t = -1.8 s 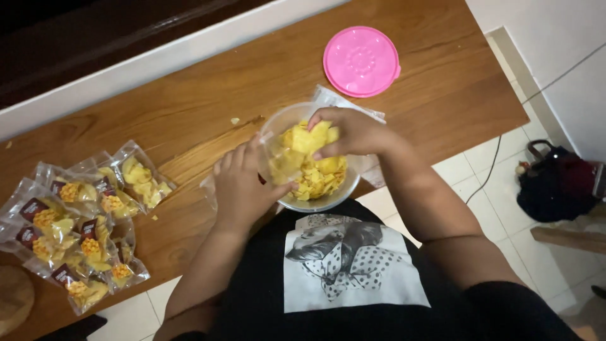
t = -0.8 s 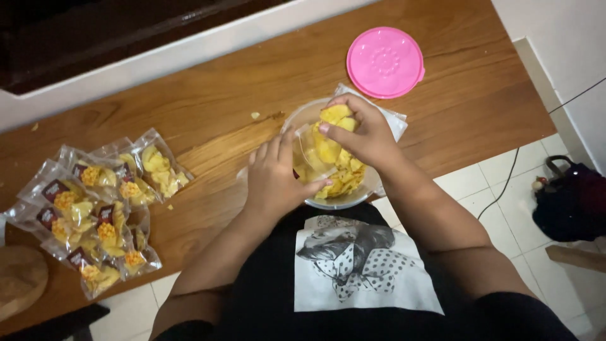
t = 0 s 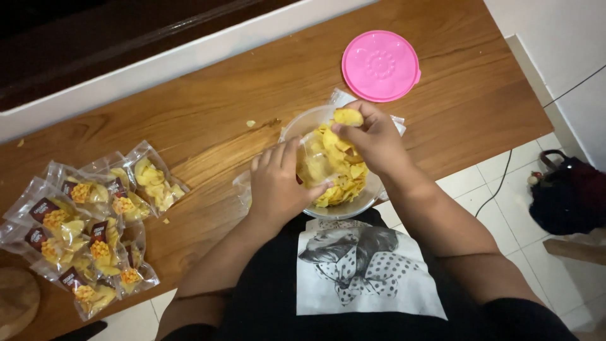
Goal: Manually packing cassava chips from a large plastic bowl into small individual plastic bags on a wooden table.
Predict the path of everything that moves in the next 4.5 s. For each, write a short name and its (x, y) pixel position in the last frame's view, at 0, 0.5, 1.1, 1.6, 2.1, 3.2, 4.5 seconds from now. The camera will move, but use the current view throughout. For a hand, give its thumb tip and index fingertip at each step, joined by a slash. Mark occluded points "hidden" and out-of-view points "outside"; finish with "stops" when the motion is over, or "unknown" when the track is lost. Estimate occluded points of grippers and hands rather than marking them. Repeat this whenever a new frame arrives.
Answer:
clear cassava chips bag: (305, 163) (306, 165) (306, 165) (309, 167) (305, 166) (296, 154) (311, 166)
handful of yellow cassava chips: (347, 118) (339, 143) (346, 148) (334, 151) hidden hidden hidden
left hand: (326, 183)/(299, 138) (323, 180)/(299, 136) (325, 181)/(301, 134) (325, 184)/(303, 136) (326, 177)/(296, 135) (317, 163)/(279, 132) (327, 183)/(306, 135)
right hand: (335, 130)/(338, 118) (339, 139)/(327, 132) (335, 166)/(336, 143) (334, 158)/(330, 125) (330, 115)/(330, 117) (349, 193)/(348, 169) (343, 158)/(335, 139)

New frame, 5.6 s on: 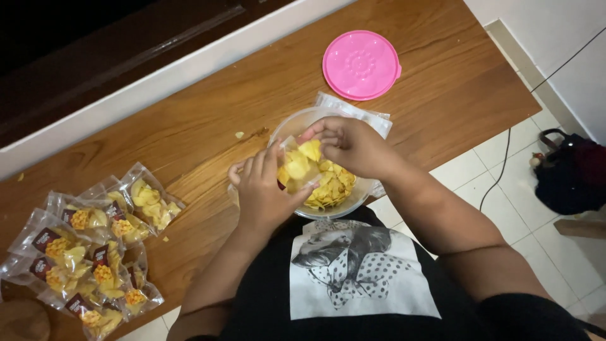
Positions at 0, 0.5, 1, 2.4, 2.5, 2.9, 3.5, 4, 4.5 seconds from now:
clear cassava chips bag: (294, 167) (266, 162) (277, 188) (315, 167) (315, 166) (325, 138) (334, 157) (250, 180) (69, 231)
left hand: (313, 185)/(280, 140) (298, 176)/(248, 139) (275, 207)/(274, 124) (302, 145)/(297, 147) (302, 146)/(296, 146) (333, 136)/(285, 102) (309, 127)/(311, 128) (253, 218)/(238, 197) (81, 257)/(45, 252)
right hand: (323, 149)/(299, 135) (321, 138)/(322, 125) (301, 222)/(285, 165) (325, 137)/(333, 132) (331, 136)/(339, 132) (352, 103)/(357, 108) (339, 120)/(342, 124) (283, 173)/(280, 157) (112, 237)/(107, 208)

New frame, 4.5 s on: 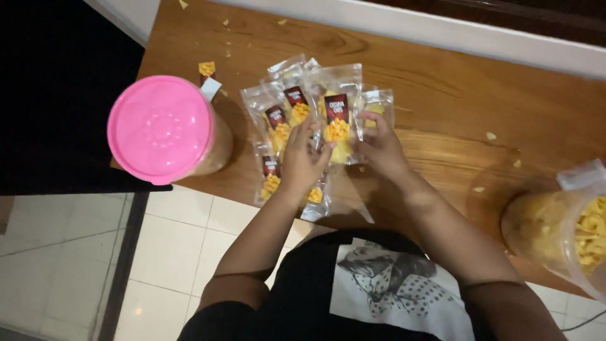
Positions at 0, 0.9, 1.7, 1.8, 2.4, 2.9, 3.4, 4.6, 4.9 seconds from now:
clear cassava chips bag: hidden hidden (570, 194) (570, 194) (562, 194) outside outside outside outside
left hand: (334, 145)/(313, 117) (509, 237)/(523, 223) outside outside outside outside outside outside outside
right hand: (350, 142)/(360, 114) (495, 240)/(502, 223) (575, 225)/(594, 216) (567, 227)/(595, 216) (561, 221)/(586, 209) outside outside outside outside

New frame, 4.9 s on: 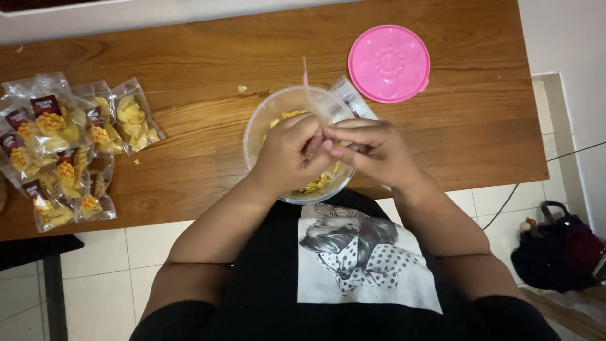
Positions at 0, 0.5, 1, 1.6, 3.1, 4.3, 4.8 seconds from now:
clear cassava chips bag: (316, 118) (337, 117) (297, 116) (238, 101) (232, 121) (235, 147) (254, 151)
left hand: (334, 142)/(311, 151) (322, 143)/(321, 149) (318, 165)/(334, 143) (284, 121)/(280, 85) (254, 142)/(235, 87) (258, 177)/(240, 106) (275, 179)/(266, 112)
right hand: (330, 153)/(324, 131) (327, 148)/(331, 156) (326, 155)/(334, 155) (280, 153)/(288, 141) (292, 127)/(282, 114) (315, 159)/(307, 132) (305, 159)/(303, 137)

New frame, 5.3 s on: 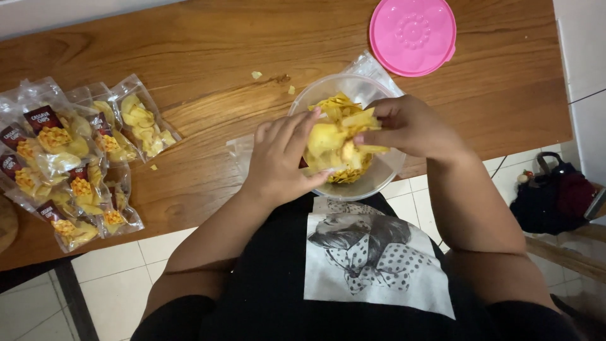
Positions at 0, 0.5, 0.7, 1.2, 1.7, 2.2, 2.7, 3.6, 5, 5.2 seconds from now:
clear cassava chips bag: (305, 152) (313, 152) (313, 153) (317, 150) (221, 128) (246, 139) (291, 148) (323, 151) (333, 142) (333, 140)
handful of yellow cassava chips: (360, 131) (360, 141) (346, 145) (331, 145) hidden hidden hidden hidden hidden hidden
handful of yellow cassava chips: hidden hidden hidden hidden hidden hidden (352, 124) (367, 130) (355, 129) (346, 136)
left hand: (328, 170)/(319, 111) (332, 167)/(330, 111) (336, 168)/(336, 118) (340, 166)/(324, 108) (226, 158)/(206, 79) (262, 168)/(246, 101) (315, 171)/(297, 105) (342, 170)/(334, 105) (353, 163)/(335, 102) (354, 156)/(328, 103)
right hand: (352, 143)/(350, 128) (357, 153)/(349, 129) (351, 158)/(357, 142) (354, 138)/(348, 113) (355, 120)/(354, 99) (339, 180)/(331, 137) (352, 142)/(342, 114) (367, 145)/(355, 118) (353, 136)/(365, 109) (357, 136)/(356, 110)

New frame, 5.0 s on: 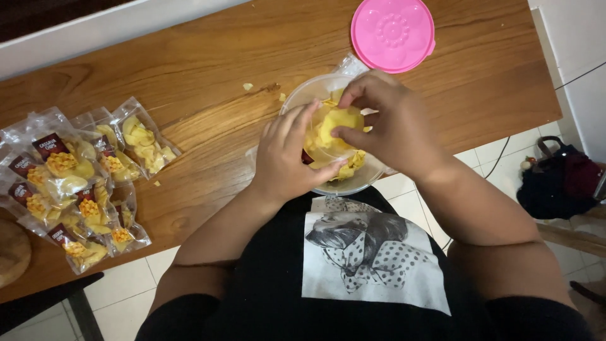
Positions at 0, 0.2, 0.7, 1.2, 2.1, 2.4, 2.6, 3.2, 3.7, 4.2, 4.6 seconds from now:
clear cassava chips bag: (320, 140) (319, 137) (325, 119) (354, 112) (338, 134) (341, 141) (337, 143) (341, 145) (342, 146) (358, 125) (343, 129)
left hand: (342, 158)/(317, 102) (341, 152)/(310, 103) (370, 149)/(283, 83) (330, 137)/(282, 83) (352, 148)/(346, 108) (356, 161)/(356, 117) (337, 120)/(341, 111) (342, 109)/(345, 110) (333, 110)/(338, 119) (362, 162)/(322, 92) (320, 170)/(307, 138)
right hand: (338, 132)/(346, 105) (340, 131)/(337, 106) (349, 165)/(354, 116) (383, 91)/(383, 109) (347, 146)/(340, 116) (350, 165)/(346, 143) (358, 123)/(358, 90) (347, 118)/(350, 117) (362, 116)/(362, 116) (407, 84)/(408, 91) (400, 114)/(395, 110)

